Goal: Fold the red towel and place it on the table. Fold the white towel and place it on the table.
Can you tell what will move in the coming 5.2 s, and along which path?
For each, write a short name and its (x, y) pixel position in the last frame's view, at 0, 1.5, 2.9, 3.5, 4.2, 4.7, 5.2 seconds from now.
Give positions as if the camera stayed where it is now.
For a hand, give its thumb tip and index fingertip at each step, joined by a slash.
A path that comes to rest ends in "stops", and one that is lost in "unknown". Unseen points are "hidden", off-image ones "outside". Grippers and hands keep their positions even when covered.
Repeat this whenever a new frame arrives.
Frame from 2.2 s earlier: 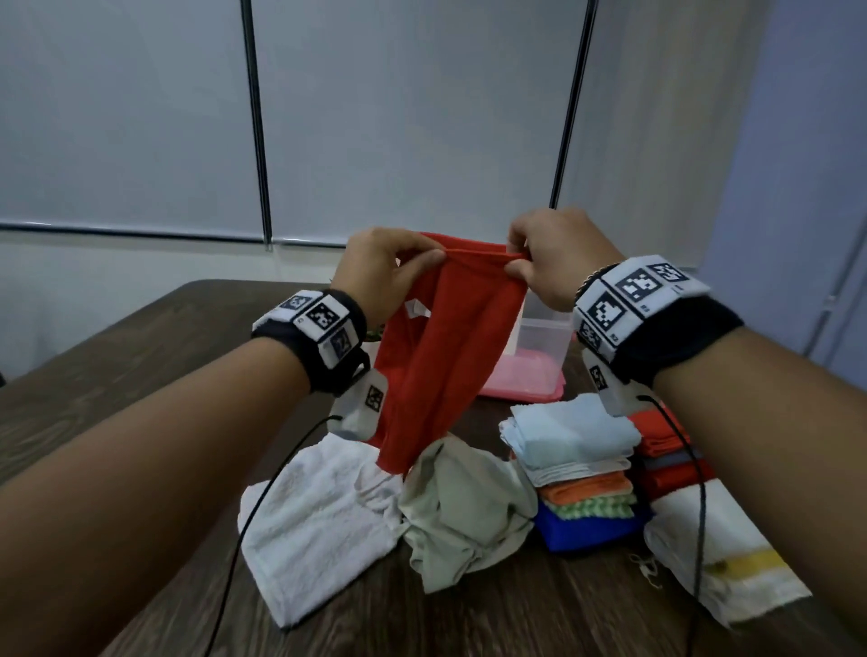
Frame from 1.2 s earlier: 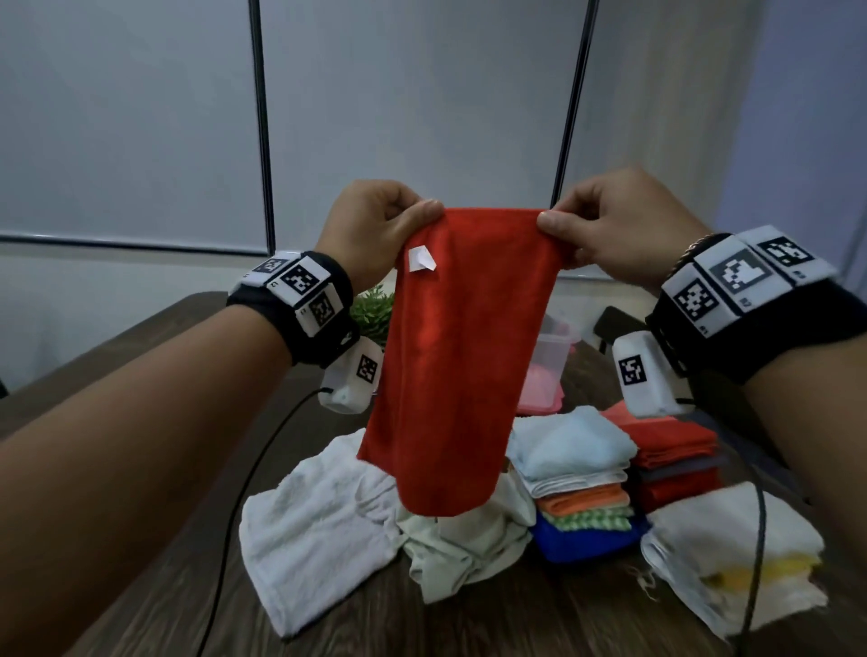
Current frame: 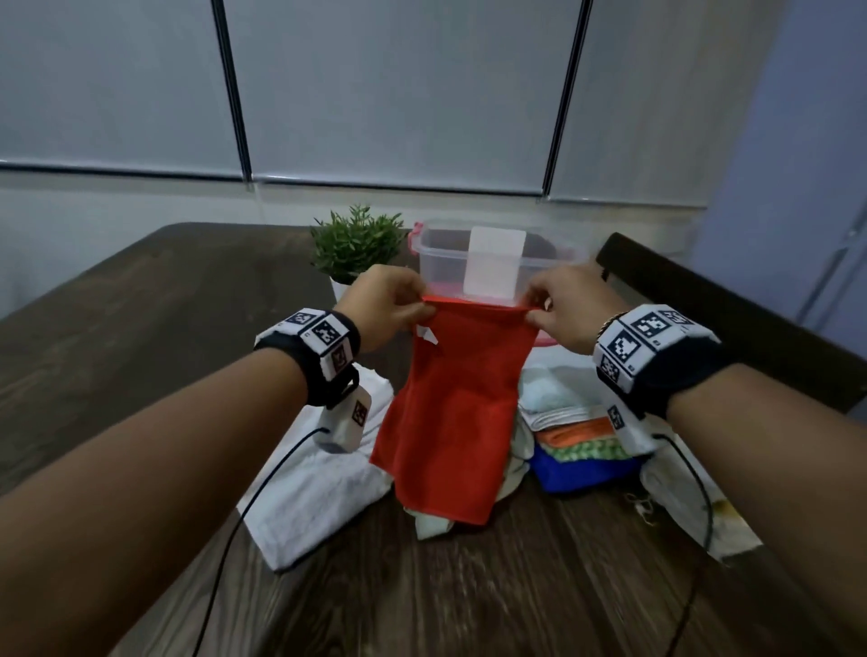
red towel: (457, 406) (457, 500) (473, 592) (549, 441) (721, 321) (694, 361) (668, 375)
left hand: (430, 307)/(429, 307) (410, 493)/(415, 476) (455, 543)/(446, 535) (500, 428)/(487, 400) (658, 320)/(645, 318) (635, 376)/(648, 365) (602, 385)/(581, 367)
right hand: (527, 315)/(520, 314) (507, 529)/(508, 501) (502, 594)/(521, 558) (541, 408)/(534, 376) (709, 315)/(713, 312) (626, 347)/(648, 356) (624, 368)/(663, 350)

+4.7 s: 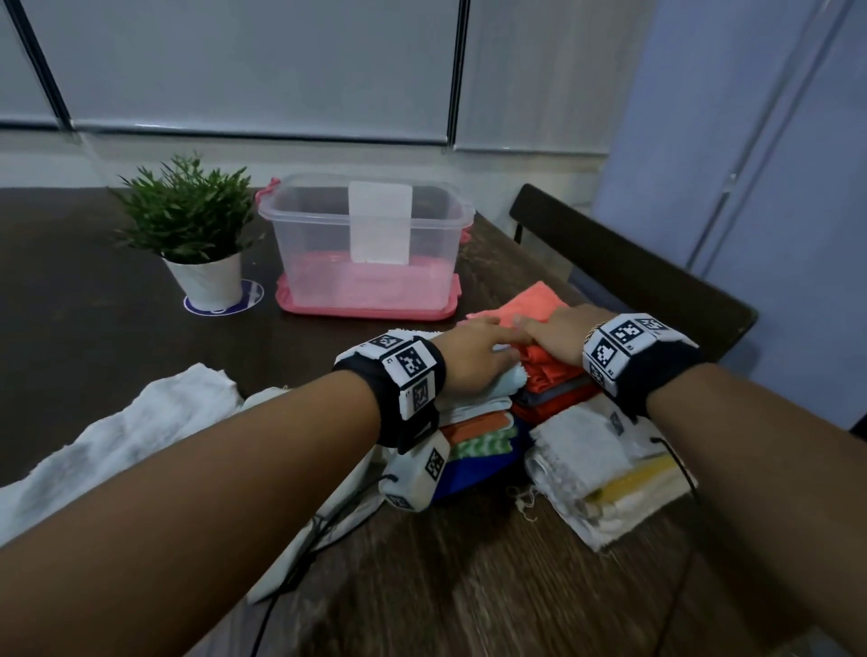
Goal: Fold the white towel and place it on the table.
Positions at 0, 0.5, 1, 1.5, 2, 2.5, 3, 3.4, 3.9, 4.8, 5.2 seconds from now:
red towel: (545, 355) (532, 363) (473, 388) stops
white terry towel: (122, 440) (122, 440) (122, 440) (122, 440) (144, 504) (68, 452) (216, 409) (229, 360) (190, 321) (149, 535) (246, 512)
left hand: (514, 354)/(530, 339) (482, 366)/(464, 345) (362, 315)/(382, 317) (224, 486)/(233, 433) (166, 431)/(153, 429) (134, 332)/(133, 344) (137, 264)/(139, 269) (176, 311)/(134, 312) outside/(64, 185) (61, 491)/(59, 490) (148, 452)/(140, 476)
right hand: (507, 320)/(536, 324) (511, 342)/(553, 315) (478, 275)/(493, 268) (308, 474)/(302, 418) (260, 445)/(272, 416) (172, 416)/(192, 326) (238, 314)/(239, 268) (279, 153)/(287, 146) (303, 196)/(316, 138) (337, 456)/(329, 452) (365, 424)/(370, 426)

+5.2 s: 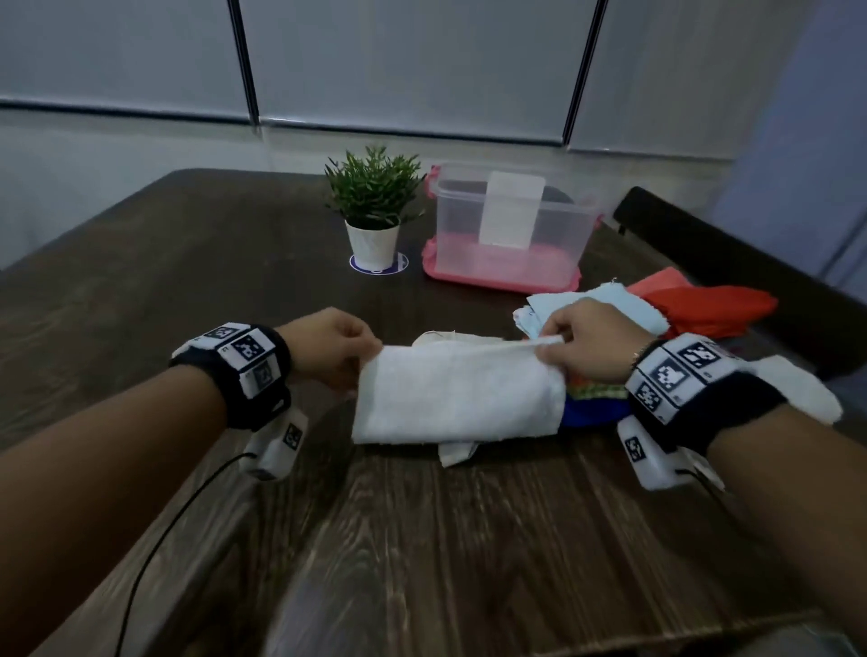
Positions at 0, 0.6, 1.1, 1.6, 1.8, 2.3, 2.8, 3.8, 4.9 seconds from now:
white terry towel: (458, 393) (445, 394) (465, 316) (466, 343) (463, 415) (469, 458) (529, 330) (585, 291) (604, 271)
off-white frayed towel: (457, 450) (457, 450) (457, 450) (457, 450) (457, 450) (457, 450) (457, 450) (498, 384) (462, 257)
left hand: (379, 348)/(374, 364) (390, 386)/(367, 386) (443, 279)/(442, 247) (438, 241)/(439, 243) (441, 347)/(442, 340) (445, 439)/(423, 420) (485, 338)/(474, 303) (469, 360)/(455, 357) (376, 202)/(372, 209)
right hand: (537, 350)/(540, 353) (484, 403)/(485, 397) (456, 244)/(467, 234) (495, 240)/(502, 245) (492, 348)/(494, 341) (483, 451)/(489, 404) (545, 317)/(552, 289) (587, 278)/(593, 289) (506, 188)/(480, 190)

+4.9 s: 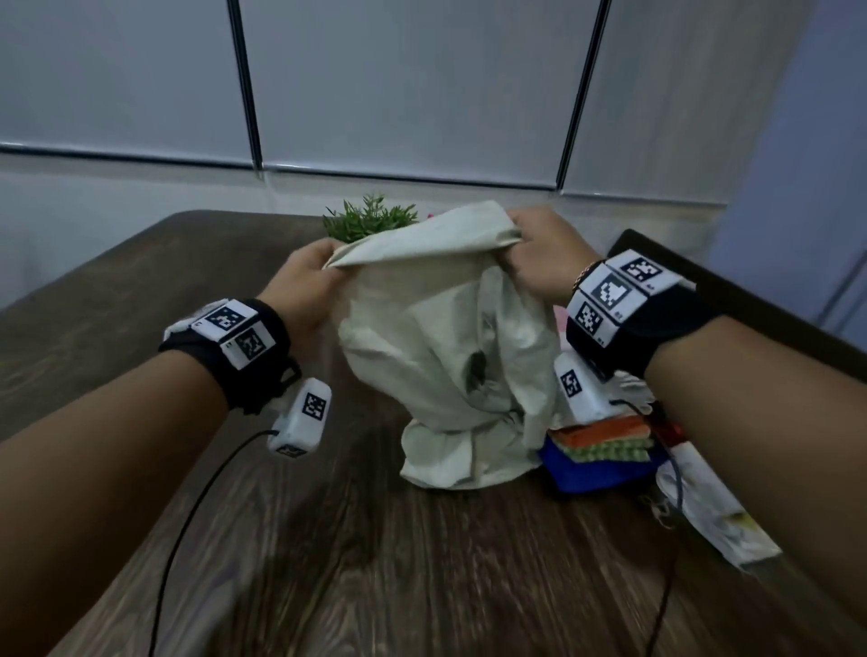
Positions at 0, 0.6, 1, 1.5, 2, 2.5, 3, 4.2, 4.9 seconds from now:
off-white frayed towel: (454, 345) (412, 286) (412, 380) (419, 349) (440, 241) (427, 500) (411, 426) (395, 360) (461, 338)
left hand: (370, 261)/(365, 267) (377, 266)/(384, 244) (423, 293)/(430, 277) (353, 277)/(355, 278) (377, 271)/(367, 273) (307, 419)/(330, 397) (301, 351)/(276, 346) (214, 202)/(212, 233) (247, 210)/(252, 200)
right hand: (501, 250)/(474, 251) (468, 156)/(447, 151) (422, 342)/(432, 241) (509, 275)/(495, 281) (514, 269)/(516, 269) (533, 425)/(528, 417) (495, 323)/(493, 310) (640, 200)/(657, 204) (647, 221)/(652, 208)

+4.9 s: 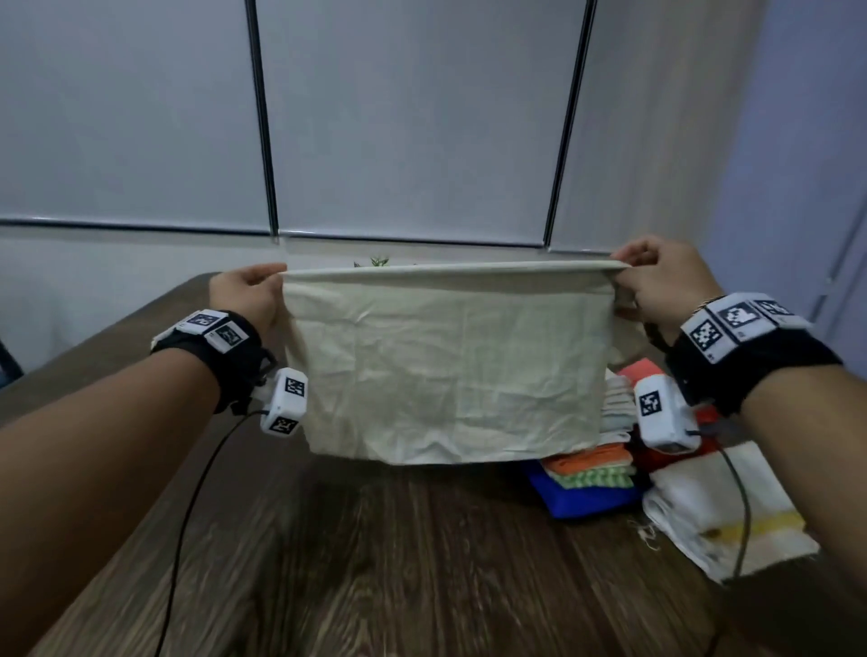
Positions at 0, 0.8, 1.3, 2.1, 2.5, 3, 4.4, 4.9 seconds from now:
off-white frayed towel: (454, 363) (456, 372) (459, 375) (466, 388) (434, 378) (431, 377) (432, 466) (457, 478)
left hand: (280, 274)/(284, 267) (279, 285)/(283, 278) (286, 286)/(284, 278) (306, 253)/(315, 254) (463, 260)/(461, 249) (370, 269)/(375, 259) (425, 421)/(425, 420) (426, 488)/(420, 485)
right hand: (603, 277)/(605, 267) (582, 275)/(596, 275) (576, 323)/(586, 328) (614, 284)/(625, 299) (454, 279)/(431, 270) (481, 303)/(494, 302) (483, 443)/(474, 435) (486, 494)/(493, 492)

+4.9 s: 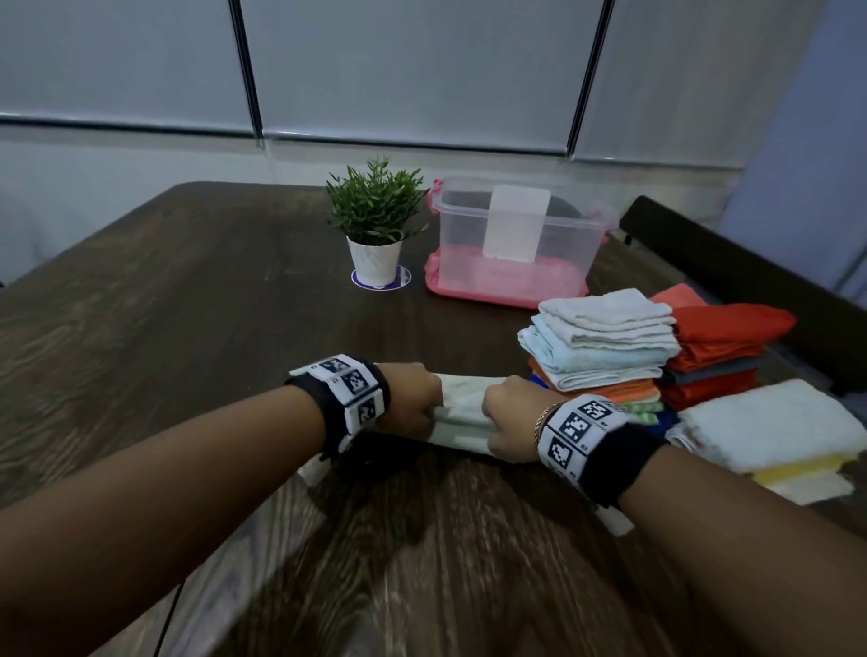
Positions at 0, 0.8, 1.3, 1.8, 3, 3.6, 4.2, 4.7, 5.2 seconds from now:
off-white frayed towel: (463, 412) (498, 469) (491, 465) (478, 426) (478, 424) (474, 420) (475, 431) (481, 480) (473, 495)
left hand: (430, 422)/(423, 417) (450, 391)/(460, 401) (472, 466)/(473, 475) (468, 524)/(485, 479) (448, 384)/(437, 388) (467, 377)/(458, 353) (453, 391)/(464, 378) (430, 458)/(444, 444) (459, 498)/(460, 462)
right hand: (495, 430)/(504, 428) (565, 466)/(589, 430) (573, 526)/(527, 475) (525, 485)/(526, 481) (525, 429)/(535, 424) (492, 491)/(489, 424) (522, 399)/(507, 393) (520, 488)/(512, 460) (505, 534)/(494, 464)

